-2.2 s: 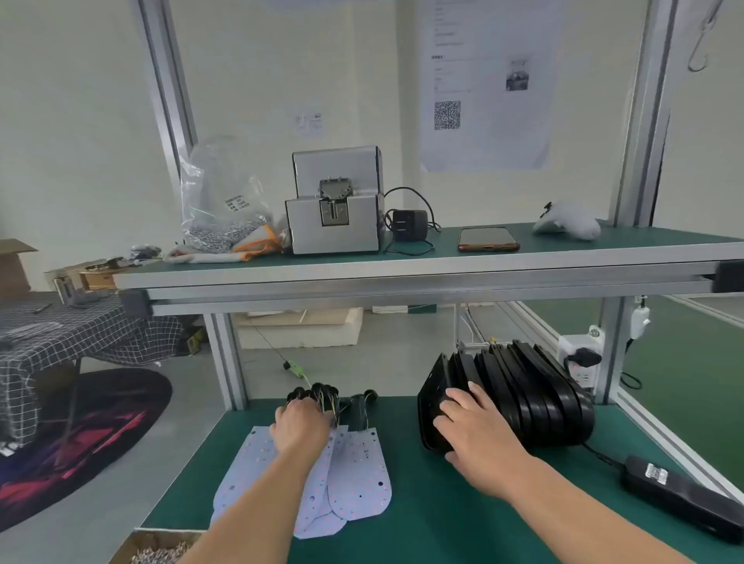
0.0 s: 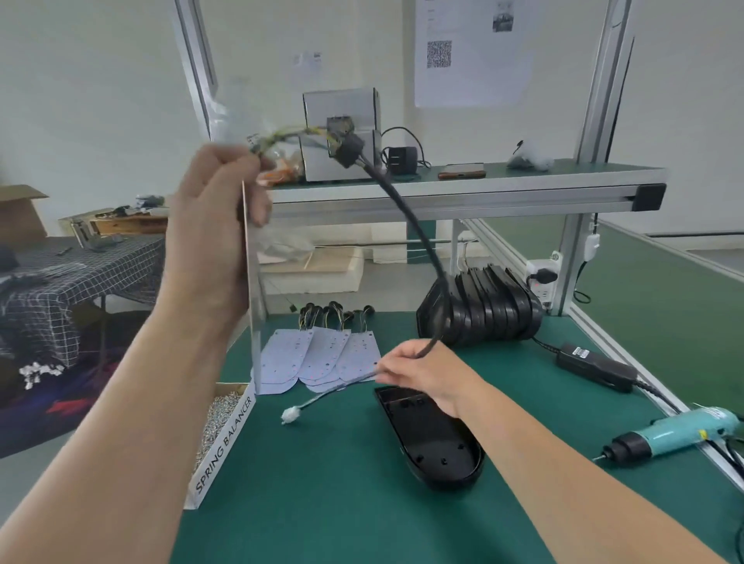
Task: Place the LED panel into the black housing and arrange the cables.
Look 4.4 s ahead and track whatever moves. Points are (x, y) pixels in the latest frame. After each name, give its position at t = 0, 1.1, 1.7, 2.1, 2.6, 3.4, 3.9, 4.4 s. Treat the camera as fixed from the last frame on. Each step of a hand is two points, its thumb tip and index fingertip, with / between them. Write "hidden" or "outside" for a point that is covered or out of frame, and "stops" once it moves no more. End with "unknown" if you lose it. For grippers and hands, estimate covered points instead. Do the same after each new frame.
black plastic housing: (430, 436) (432, 399) (427, 388) (389, 381) (416, 410) (422, 407) (420, 417) (416, 430)
white LED panel with cable: (251, 285) (366, 455) (346, 444) (305, 438) (332, 458) (350, 458) (349, 471) (346, 486)
left hand: (254, 164)/(262, 161) (399, 366)/(387, 376) (393, 352)/(380, 354) (350, 343)/(375, 287) (379, 355)/(398, 315) (385, 361)/(408, 320) (381, 373)/(411, 329) (378, 379)/(416, 340)
right hand: (383, 367)/(381, 370) (428, 315)/(432, 324) (465, 321)/(428, 365) (518, 392)/(528, 393) (413, 334)/(401, 332) (424, 348)/(429, 324) (415, 353)/(409, 344) (419, 361)/(403, 356)

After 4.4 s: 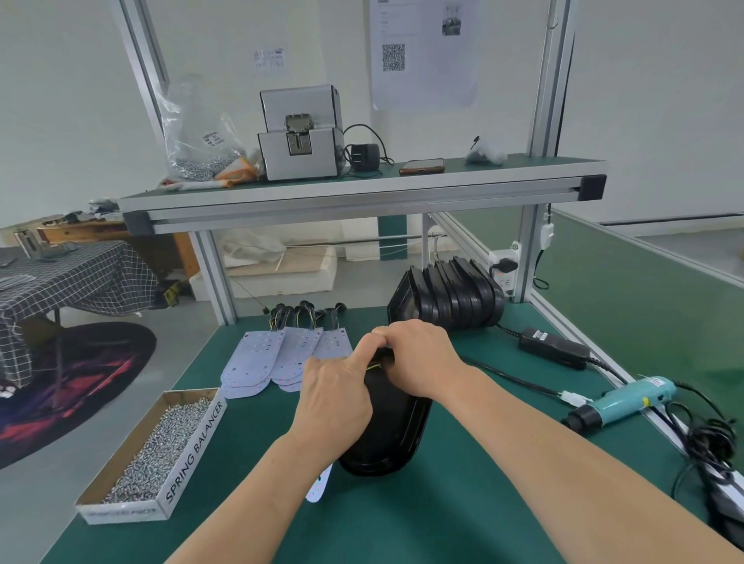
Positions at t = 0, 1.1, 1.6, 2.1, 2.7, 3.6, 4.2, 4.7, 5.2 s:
black plastic housing: (386, 419) (403, 432) (381, 407) (377, 403) (375, 404) (382, 439) (363, 445) (362, 407) (340, 446)
white LED panel with cable: (320, 479) (349, 424) (360, 406) (366, 403) (367, 407) (382, 437) (362, 442) (368, 416) hidden
left hand: (347, 372)/(382, 332) (345, 420)/(355, 399) (357, 407)/(363, 378) (363, 397)/(340, 328) (329, 357)/(315, 318) (359, 392)/(360, 361) (361, 387)/(340, 362) (345, 393)/(329, 370) (310, 466)/(307, 430)
right hand: (387, 353)/(372, 349) (388, 365)/(383, 369) (415, 306)/(380, 320) (409, 366)/(408, 370) (394, 349)/(393, 331) (417, 356)/(387, 344) (387, 372)/(358, 376) (383, 368)/(361, 368) (381, 385)/(386, 397)

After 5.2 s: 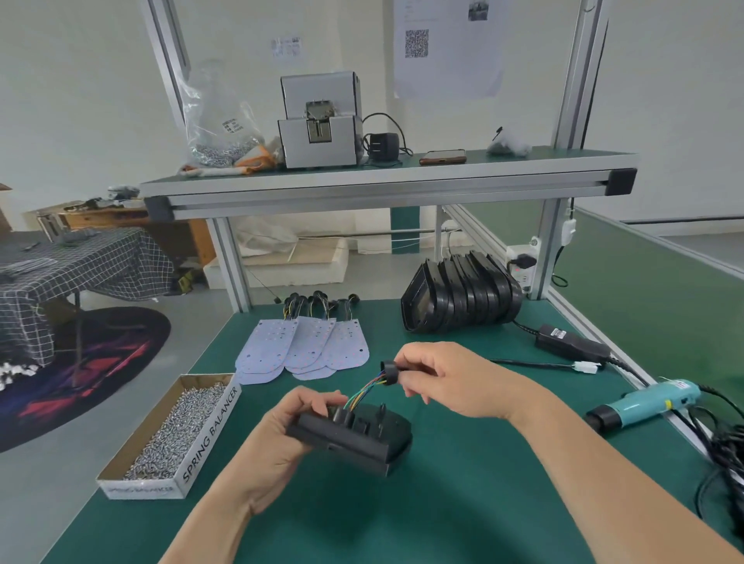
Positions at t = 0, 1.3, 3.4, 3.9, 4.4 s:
black plastic housing: (355, 435) (366, 466) hidden hidden (361, 437)
left hand: (324, 454)/(323, 418) (352, 435)/(349, 430) unknown
right hand: (398, 376)/(403, 388) (359, 377)/(373, 394) (384, 385)/(381, 390) (381, 378)/(373, 359) (390, 395)/(387, 393)

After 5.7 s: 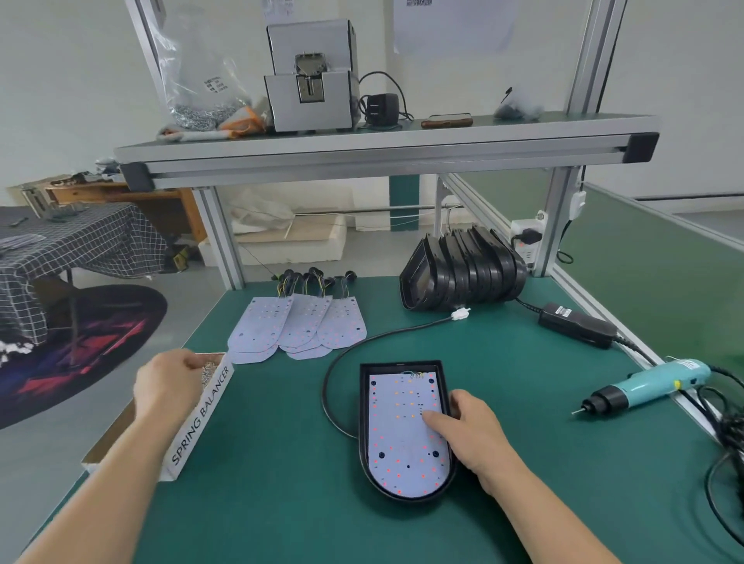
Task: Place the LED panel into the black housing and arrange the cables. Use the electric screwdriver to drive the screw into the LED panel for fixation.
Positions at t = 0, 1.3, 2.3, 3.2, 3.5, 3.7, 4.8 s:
teal electric screwdriver: (648, 386) (648, 386) (648, 386) (648, 386) (648, 386) (649, 386) (500, 339)
cardboard box of screws: (165, 416) (211, 434) (200, 433) stops
left hand: (191, 373)/(204, 364) (226, 385)/(227, 382) (228, 387)/(219, 398) (391, 384)/(417, 388) (397, 411)/(412, 391) (401, 414)/(409, 388) (407, 395)/(413, 388)
right hand: (427, 416)/(445, 421) (427, 414)/(441, 417) (428, 415)/(446, 420) (424, 412)/(450, 419) (524, 353)/(534, 380) (633, 370)/(686, 395) (473, 316)/(466, 316)

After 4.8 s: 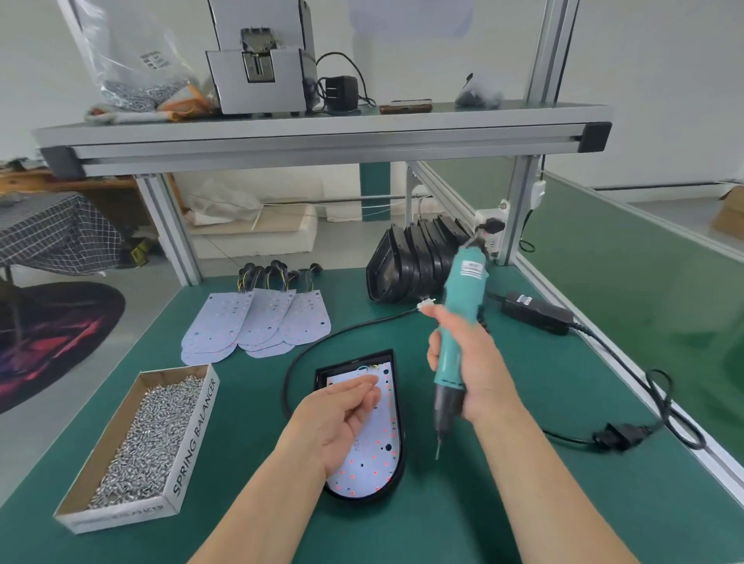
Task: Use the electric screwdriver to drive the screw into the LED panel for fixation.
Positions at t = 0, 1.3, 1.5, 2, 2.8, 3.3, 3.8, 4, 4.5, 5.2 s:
teal electric screwdriver: (459, 331) (468, 301) (472, 314) (489, 301) (477, 297) (461, 308) (452, 308) (449, 307) (459, 309) (497, 310)
left hand: (369, 390)/(375, 383) (364, 390)/(365, 380) (363, 381)/(368, 373) (356, 377)/(359, 365) (396, 405)/(396, 377) (390, 405)/(391, 384) (392, 405)/(392, 385) (393, 405)/(392, 384) (393, 405)/(392, 384) (363, 410)/(373, 400)
right hand: (432, 308)/(427, 308) (447, 271)/(457, 288) (463, 278)/(467, 291) (471, 271)/(480, 279) (453, 279)/(459, 296) (434, 290)/(444, 312) (424, 291)/(437, 313) (421, 292)/(433, 314) (427, 289)/(433, 311) (470, 272)/(474, 296)

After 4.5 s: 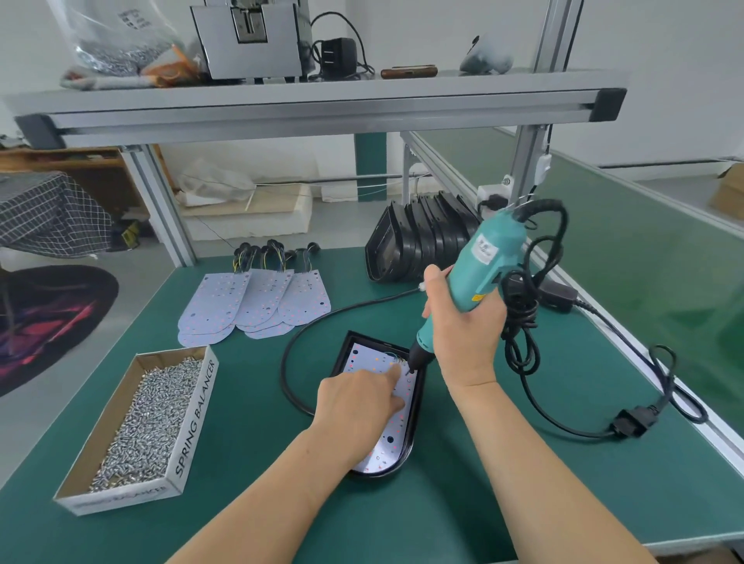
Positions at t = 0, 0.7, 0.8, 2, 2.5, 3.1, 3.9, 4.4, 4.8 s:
black plastic housing: (379, 406) (365, 409) (365, 409) (365, 409) (365, 409) (368, 405) (367, 411) (383, 405) (413, 418)
white LED panel with cable: (378, 408) (366, 411) (366, 411) (366, 411) (366, 411) (368, 406) (364, 415) (382, 407) (410, 419)
teal electric screwdriver: (467, 285) (507, 283) (503, 283) (507, 296) (507, 304) (450, 305) (407, 331) (488, 280) (504, 281)
left hand: (396, 384)/(395, 363) (366, 389)/(377, 379) (369, 381)/(376, 382) (374, 381)/(383, 375) (377, 370)/(387, 366) (363, 390)/(317, 388) (369, 396)/(339, 391) (373, 389)/(350, 397) (321, 393)/(333, 382)
right hand: (433, 265)/(439, 288) (480, 246)/(483, 271) (475, 246)/(477, 271) (483, 256)/(485, 280) (487, 265)/(490, 287) (414, 281)/(422, 307) (370, 317)/(387, 345) (439, 255)/(442, 273) (481, 246)/(479, 272)

